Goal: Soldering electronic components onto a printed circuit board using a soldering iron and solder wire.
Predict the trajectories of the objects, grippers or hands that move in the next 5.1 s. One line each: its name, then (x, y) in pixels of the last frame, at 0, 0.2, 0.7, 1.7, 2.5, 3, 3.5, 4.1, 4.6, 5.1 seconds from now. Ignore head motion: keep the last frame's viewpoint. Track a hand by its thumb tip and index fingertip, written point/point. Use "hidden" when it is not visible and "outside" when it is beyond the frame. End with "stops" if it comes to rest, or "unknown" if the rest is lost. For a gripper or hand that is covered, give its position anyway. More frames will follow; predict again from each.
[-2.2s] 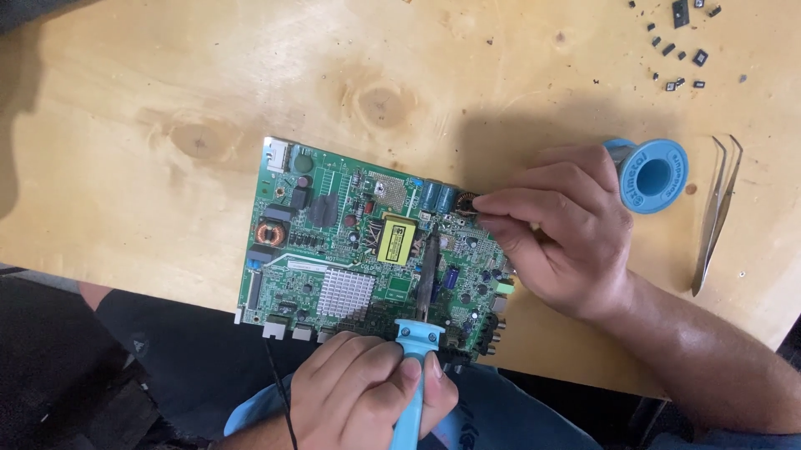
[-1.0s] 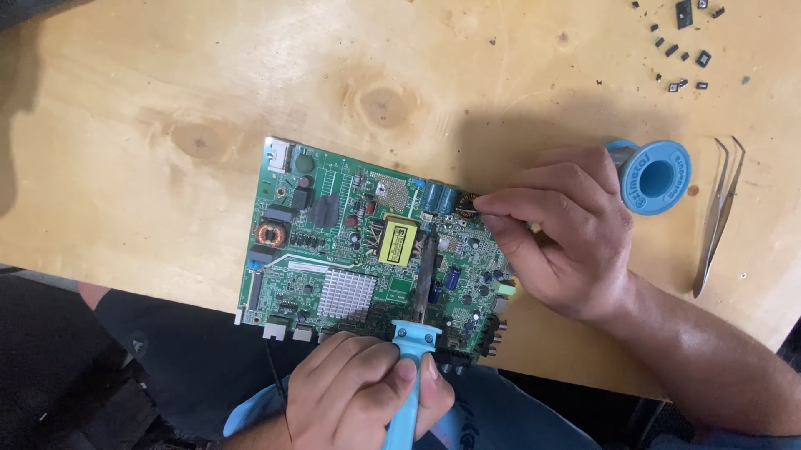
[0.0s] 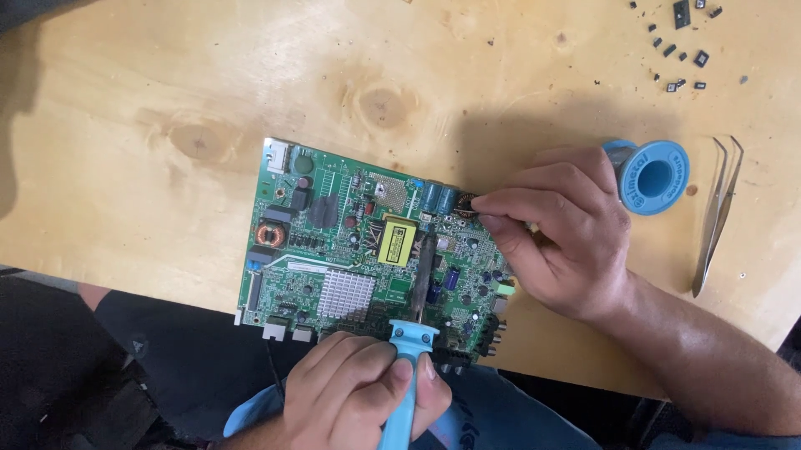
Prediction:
blue-handled soldering iron: (411, 341) (413, 340) (416, 342) (413, 342) (411, 342) (413, 341) (415, 340) (413, 346) (260, 241) outside
left hand: (433, 372)/(403, 373) (433, 370)/(405, 373) (436, 372)/(405, 376) (434, 374)/(403, 373) (434, 376)/(404, 375) (436, 372)/(408, 371) (435, 374)/(408, 370) (432, 379)/(404, 379) (224, 243)/(207, 290) outside/(178, 0)

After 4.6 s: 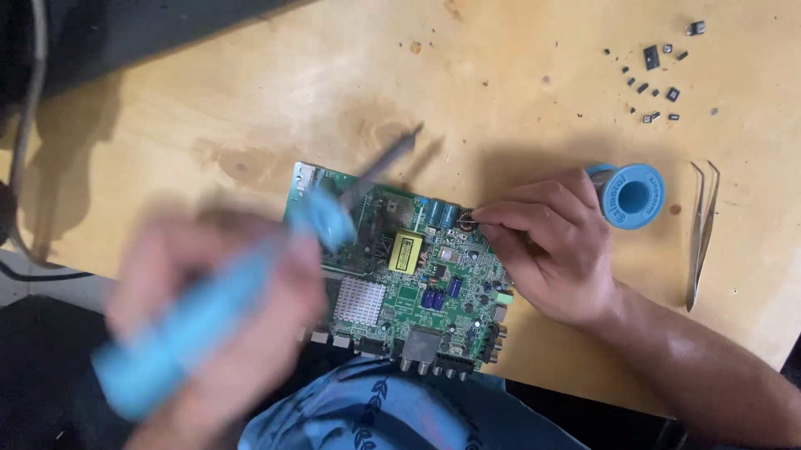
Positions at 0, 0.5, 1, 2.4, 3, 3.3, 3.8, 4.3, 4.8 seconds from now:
blue-handled soldering iron: (294, 243) (283, 50) (287, 58) (276, 54) (249, 45) (248, 45) (228, 295) (376, 373) (387, 383)
thin strand of solder wire: (467, 222) (468, 224) (467, 220) (464, 220) (464, 220) (466, 221) (468, 225) (472, 232) (483, 231)
left hand: (267, 243)/(252, 280) (284, 30)/(238, 59) (292, 36)/(247, 59) (284, 38)/(236, 59) (225, 18)/(232, 54) (216, 3)/(230, 37) (246, 325)/(228, 296) (392, 392)/(366, 394) (395, 412)/(380, 395)
right hand: (485, 217)/(481, 219) (485, 219)/(479, 218) (482, 218)/(479, 217) (481, 218)/(476, 218) (482, 218)/(479, 218) (483, 219)/(480, 218) (481, 223)/(484, 222) (488, 224)/(492, 227) (504, 220)/(506, 225)

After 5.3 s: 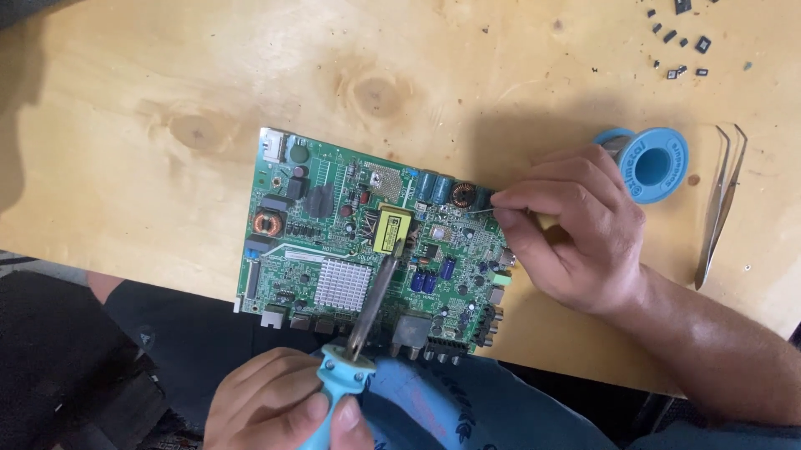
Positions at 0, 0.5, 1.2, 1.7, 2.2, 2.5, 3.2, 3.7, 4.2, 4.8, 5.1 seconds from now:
blue-handled soldering iron: (345, 373) (404, 337) (403, 333) (402, 331) (406, 333) (405, 333) (407, 330) (405, 334) (405, 333) (405, 332) (418, 333)
left hand: (351, 409)/(332, 376) (418, 364)/(403, 346) (419, 359)/(404, 336) (418, 351)/(400, 359) (419, 358)/(406, 338) (420, 360)/(406, 352) (420, 347)/(398, 364) (422, 353)/(401, 365) (422, 356)/(405, 360) (422, 355)/(406, 346) (435, 363)/(420, 354)

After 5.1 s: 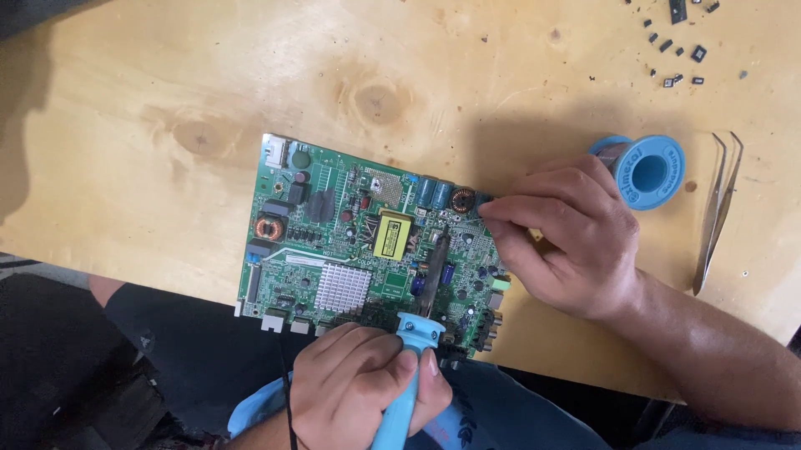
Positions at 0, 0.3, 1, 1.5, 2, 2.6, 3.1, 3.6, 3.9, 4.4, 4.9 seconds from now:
left hand: (433, 366)/(419, 357) (426, 361)/(411, 356) (430, 360)/(406, 358) (430, 366)/(407, 357) (424, 369)/(404, 370) (429, 365)/(411, 352) (430, 363)/(417, 343) (428, 369)/(412, 356) (428, 374)/(406, 372) (433, 368)/(411, 357) (426, 359)/(407, 356)

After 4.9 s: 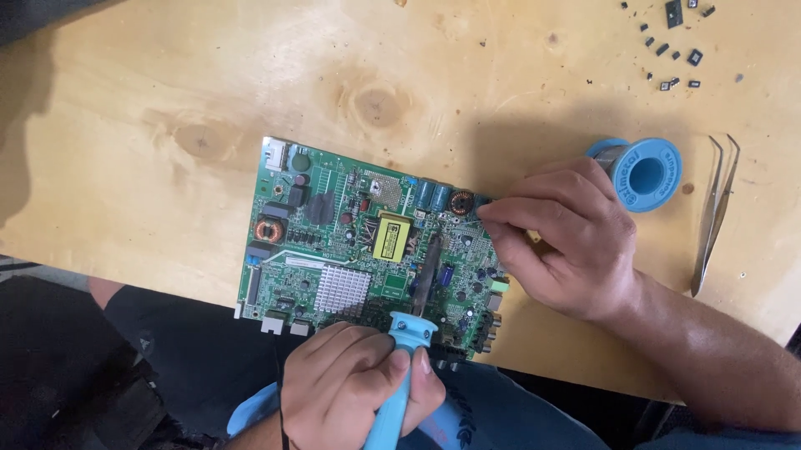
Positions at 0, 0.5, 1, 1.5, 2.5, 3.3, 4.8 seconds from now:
blue-handled soldering iron: (409, 336) (409, 336) (390, 355) outside (422, 370) (415, 342) (408, 348)
thin strand of solder wire: (471, 220) (472, 220) (472, 220) (481, 198) (484, 219) (473, 219) (471, 220)
left hand: (425, 360)/(406, 357) (427, 365)/(405, 365) (400, 386)/(387, 366) outside (440, 403)/(418, 393) (433, 371)/(419, 356) (427, 376)/(410, 358)
right hand: (492, 210)/(488, 214) (494, 210)/(489, 215) (495, 210)/(490, 215) (508, 194)/(504, 194) (505, 211)/(499, 212) (498, 212)/(493, 214) (497, 208)/(490, 215)

